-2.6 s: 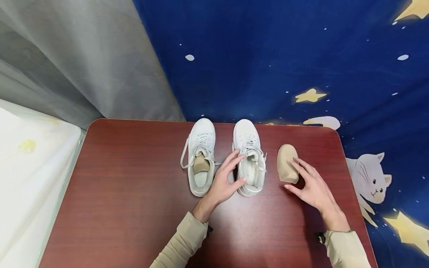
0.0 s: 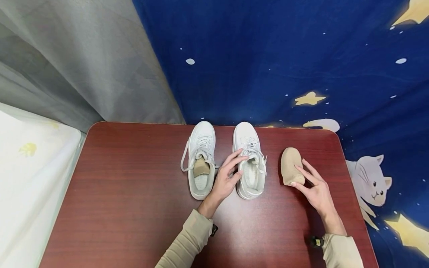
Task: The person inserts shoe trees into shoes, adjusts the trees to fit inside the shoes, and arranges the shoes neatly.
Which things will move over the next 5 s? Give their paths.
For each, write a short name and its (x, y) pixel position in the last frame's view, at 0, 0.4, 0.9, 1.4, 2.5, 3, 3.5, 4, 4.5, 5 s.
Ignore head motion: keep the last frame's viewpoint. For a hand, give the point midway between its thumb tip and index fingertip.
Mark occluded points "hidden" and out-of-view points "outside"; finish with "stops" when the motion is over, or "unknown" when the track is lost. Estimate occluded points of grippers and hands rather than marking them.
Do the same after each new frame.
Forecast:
beige foam shoe tree: (292, 166) (290, 169) (289, 171) (287, 173) (281, 185) (276, 190) (271, 191) (266, 190) (264, 191) (262, 189)
right hand: (292, 176) (290, 180) (290, 181) (287, 183) (282, 193) (278, 196) (273, 195) (268, 195) (267, 194) (266, 190)

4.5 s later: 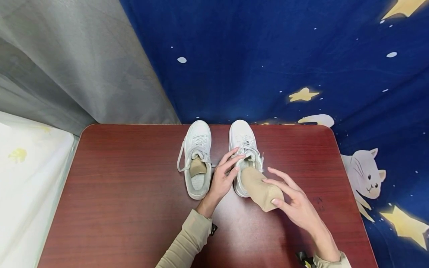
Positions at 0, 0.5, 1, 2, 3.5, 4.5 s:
beige foam shoe tree: (260, 189) (259, 186) (258, 185) (257, 181) (253, 177) (250, 174)
right hand: (263, 192) (263, 187) (261, 185) (261, 181) (253, 180) (252, 177)

